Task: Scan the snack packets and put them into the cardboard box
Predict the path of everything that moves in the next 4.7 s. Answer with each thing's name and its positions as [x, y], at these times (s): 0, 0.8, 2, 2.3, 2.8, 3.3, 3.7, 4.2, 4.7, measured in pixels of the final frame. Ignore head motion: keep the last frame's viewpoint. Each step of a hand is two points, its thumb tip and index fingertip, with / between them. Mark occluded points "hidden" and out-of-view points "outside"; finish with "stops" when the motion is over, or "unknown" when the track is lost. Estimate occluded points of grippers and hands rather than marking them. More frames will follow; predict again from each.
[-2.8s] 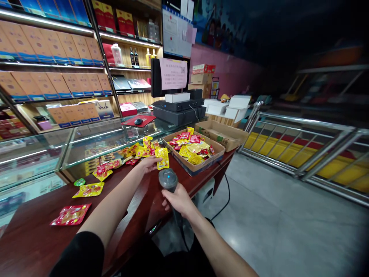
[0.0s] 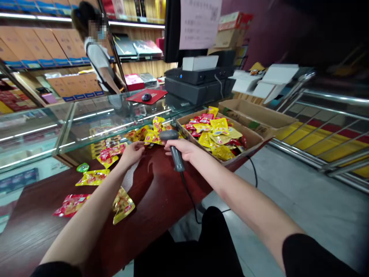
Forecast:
gray corded barcode scanner: [174, 147] [153, 186] [199, 200] [200, 199] [199, 200] [201, 164] [238, 114] [227, 124] [173, 144]
pale gold snack packet: [122, 205] [137, 200] [176, 152] [177, 152] [176, 152] [180, 153] [205, 114] hidden hidden
left hand: [147, 150]/[147, 145] [134, 215]/[139, 187] [178, 158]/[178, 152] [179, 158]/[179, 152] [177, 158]/[179, 151] [183, 150]/[182, 147] [215, 108]/[209, 106] [178, 115]/[175, 114] [153, 141]/[151, 141]
right hand: [166, 148]/[165, 145] [145, 187]/[141, 182] [189, 204]/[189, 207] [189, 204]/[190, 207] [188, 204]/[189, 207] [193, 166]/[190, 159] [227, 114]/[226, 108] [217, 122]/[214, 117] [166, 144]/[165, 142]

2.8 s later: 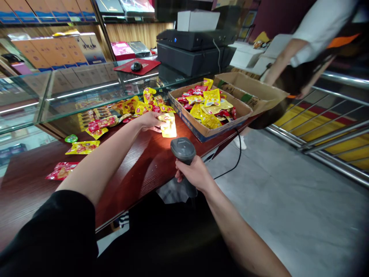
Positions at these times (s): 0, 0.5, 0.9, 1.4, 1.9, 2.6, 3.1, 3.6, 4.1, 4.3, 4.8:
gray corded barcode scanner: [185, 160] [189, 128] [229, 73] [216, 84] [162, 111] [149, 115] [179, 118] [178, 122] [171, 121] [164, 122] [168, 126]
pale gold snack packet: [168, 125] [171, 124] [198, 82] hidden hidden hidden hidden hidden hidden hidden hidden
yellow snack packet: hidden hidden hidden hidden hidden hidden [154, 118] [151, 120] [158, 131] [155, 134] [157, 104]
left hand: [167, 127]/[169, 121] [173, 117]/[172, 116] [208, 70]/[202, 69] [168, 78]/[165, 79] [143, 111]/[142, 113] [151, 120]/[142, 114] [150, 123]/[147, 115] [144, 123]/[147, 118] [152, 123]/[152, 119] [156, 121]/[156, 122] [156, 103]/[154, 103]
right hand: [175, 164]/[176, 166] [181, 129]/[178, 124] [218, 73]/[217, 66] [207, 82]/[205, 77] [155, 111]/[154, 109] [152, 124]/[149, 113] [171, 121]/[167, 114] [171, 123]/[167, 120] [165, 127]/[160, 121] [161, 129]/[155, 120] [158, 132]/[162, 135]

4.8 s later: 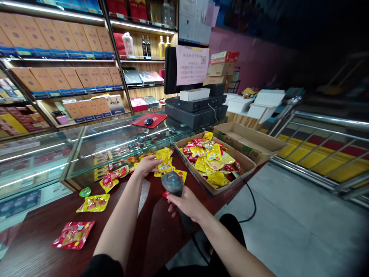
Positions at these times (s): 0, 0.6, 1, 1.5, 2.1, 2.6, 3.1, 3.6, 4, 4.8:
gray corded barcode scanner: [175, 191] [176, 191] [178, 192] [178, 191] [193, 159] [239, 137] [215, 160] [189, 184] [191, 191] [178, 187]
yellow snack packet: [164, 158] [165, 159] [166, 159] [166, 160] [176, 155] [216, 138] [229, 146] stops
red snack packet: [166, 195] [166, 195] [166, 195] [166, 195] [166, 195] [166, 195] [166, 195] [166, 195] [176, 190] [162, 187]
left hand: [164, 161]/[162, 159] [164, 161]/[163, 158] [165, 162]/[164, 159] [165, 161]/[165, 159] [177, 155]/[175, 154] [222, 136]/[216, 136] [196, 147]/[191, 144] [171, 186]/[169, 179] [177, 199]/[174, 188] [159, 183]/[157, 185]
right hand: [166, 197]/[169, 200] [167, 195]/[170, 198] [169, 196]/[171, 198] [169, 196]/[171, 198] [186, 159]/[184, 155] [230, 137]/[230, 136] unknown

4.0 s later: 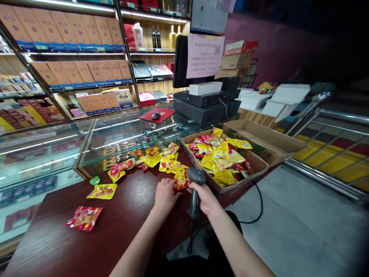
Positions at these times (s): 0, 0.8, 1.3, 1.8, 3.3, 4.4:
gray corded barcode scanner: [195, 187] [182, 182] [187, 176] [182, 185] [183, 182] [251, 135]
red snack packet: [180, 185] [166, 181] [168, 160] [170, 152] [169, 152] [228, 139]
left hand: [181, 194]/[178, 183] [163, 177]/[161, 179] [167, 164]/[167, 161] [169, 153]/[168, 151] [169, 154]/[168, 152] [224, 132]/[218, 130]
right hand: [188, 185]/[188, 179] [177, 184]/[174, 178] [179, 180]/[177, 172] [173, 188]/[174, 188] [175, 182]/[175, 179] [245, 131]/[240, 129]

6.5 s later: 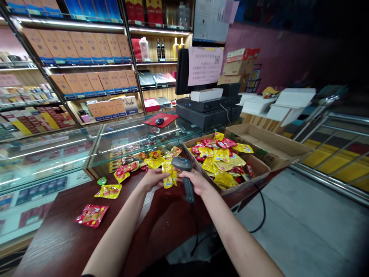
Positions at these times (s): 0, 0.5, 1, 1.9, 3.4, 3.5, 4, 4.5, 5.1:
gray corded barcode scanner: [185, 174] [182, 181] [177, 193] [179, 193] [203, 152] [196, 156] [184, 166] [182, 176] [185, 178]
yellow snack packet with red print: [168, 174] [163, 159] [170, 162] [170, 162] hidden hidden hidden hidden hidden
yellow snack packet with red print: hidden hidden hidden hidden [173, 168] [173, 168] [171, 167] [170, 178] [172, 177]
left hand: [170, 174]/[169, 174] [165, 160]/[164, 159] [171, 164]/[170, 162] [171, 163]/[170, 161] [186, 145]/[183, 146] [181, 149]/[178, 150] [167, 168]/[167, 168] [169, 173]/[170, 171] [171, 175]/[171, 172]
right hand: [179, 175]/[176, 169] [172, 183]/[172, 180] [168, 196]/[171, 195] [170, 194]/[172, 196] [197, 145]/[195, 143] [190, 150]/[188, 149] [179, 165]/[180, 164] [177, 176]/[175, 173] [180, 179]/[177, 173]

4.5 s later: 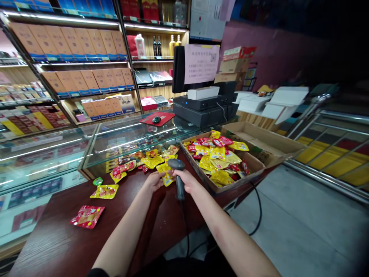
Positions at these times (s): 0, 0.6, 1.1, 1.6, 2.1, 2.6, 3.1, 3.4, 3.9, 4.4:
gray corded barcode scanner: [179, 175] [182, 177] [182, 179] [176, 191] [175, 190] [180, 183] [208, 141] [218, 136] [184, 155] [182, 160]
yellow snack packet with red print: [167, 177] [169, 176] [165, 164] [166, 159] [165, 160] [167, 159] [193, 138] hidden hidden hidden
left hand: [166, 172]/[167, 170] [168, 174]/[168, 171] [165, 165]/[163, 164] [166, 159]/[164, 158] [166, 160]/[165, 158] [167, 160]/[166, 158] [196, 136]/[194, 136] [198, 132]/[193, 132] [169, 150]/[169, 150] [166, 157]/[169, 158]
right hand: [173, 175]/[172, 171] [177, 178]/[174, 172] [175, 182]/[173, 177] [168, 192]/[170, 193] [168, 192]/[170, 193] [173, 184]/[172, 180] [201, 141]/[201, 138] [210, 137]/[212, 136] [179, 154]/[179, 153] [177, 160]/[178, 159]

